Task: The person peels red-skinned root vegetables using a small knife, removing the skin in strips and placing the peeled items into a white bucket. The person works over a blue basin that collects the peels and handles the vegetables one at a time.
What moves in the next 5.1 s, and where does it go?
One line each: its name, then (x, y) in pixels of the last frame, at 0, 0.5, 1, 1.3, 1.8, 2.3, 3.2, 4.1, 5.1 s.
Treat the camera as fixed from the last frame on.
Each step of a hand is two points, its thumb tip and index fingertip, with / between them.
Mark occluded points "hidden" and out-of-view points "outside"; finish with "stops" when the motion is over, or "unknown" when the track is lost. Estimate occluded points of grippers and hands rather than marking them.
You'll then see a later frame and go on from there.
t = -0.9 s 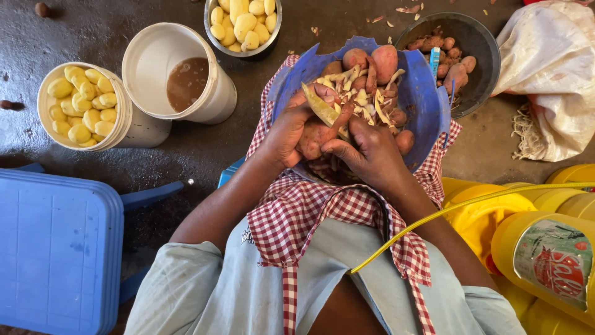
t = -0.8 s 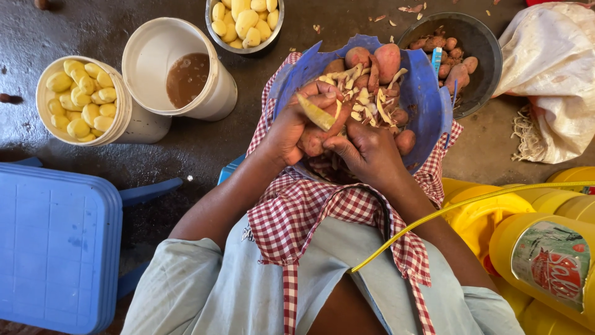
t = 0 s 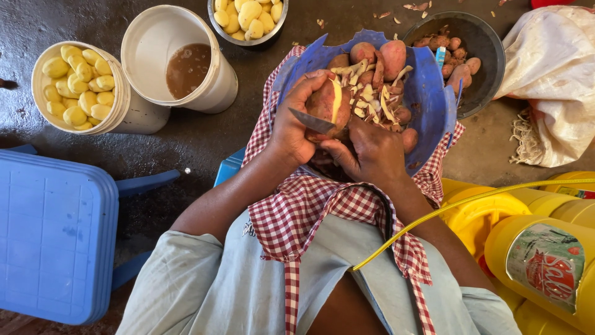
red-skinned potato: (327, 106) (330, 131) (330, 136) (330, 132) (330, 121) (331, 114) (326, 108) (328, 137) (329, 117)
small knife: (324, 127) (362, 105) (348, 115) (344, 113) (333, 123) (317, 138) (316, 138) (348, 110) (334, 119)
left hand: (316, 79)/(326, 75) (335, 101)/(346, 97) (339, 109)/(348, 99) (333, 99)/(343, 94) (330, 93)/(340, 89) (327, 84)/(340, 84) (318, 82)/(339, 82) (332, 114)/(349, 101) (324, 90)/(341, 83)
right hand: (322, 146)/(343, 129) (345, 137)/(351, 122) (343, 141)/(349, 139) (340, 140)/(346, 134) (324, 149)/(351, 134) (320, 151)/(348, 139) (320, 151)/(351, 141) (348, 137)/(365, 141) (337, 135)/(350, 132)

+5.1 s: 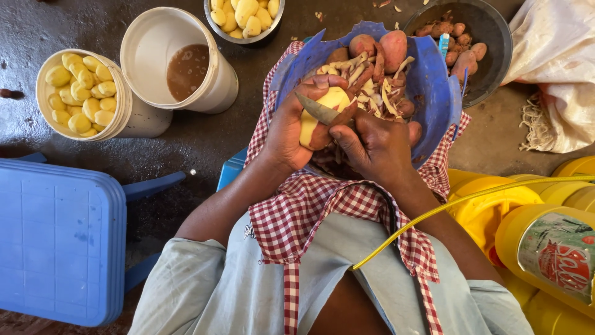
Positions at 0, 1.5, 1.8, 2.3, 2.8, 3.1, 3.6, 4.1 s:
red-skinned potato: (324, 115) (328, 126) (328, 114) (323, 105) (328, 124) (325, 132) (319, 113) (316, 106)
small knife: (328, 116) (347, 97) (334, 103) (314, 126) (359, 97) (350, 105) (337, 102) (323, 111)
left hand: (317, 88)/(334, 80) (329, 100)/(342, 86) (324, 87)/(338, 82) (311, 81)/(325, 70) (327, 94)/(340, 86) (327, 104)/(344, 88) (310, 84)/(328, 76) (304, 82)/(320, 71)
right hand: (332, 133)/(345, 129) (338, 134)/(359, 124) (328, 140)/(353, 128) (321, 140)/(344, 138) (346, 132)/(359, 121) (340, 147)/(372, 133) (330, 134)/(357, 125) (320, 140)/(349, 128)

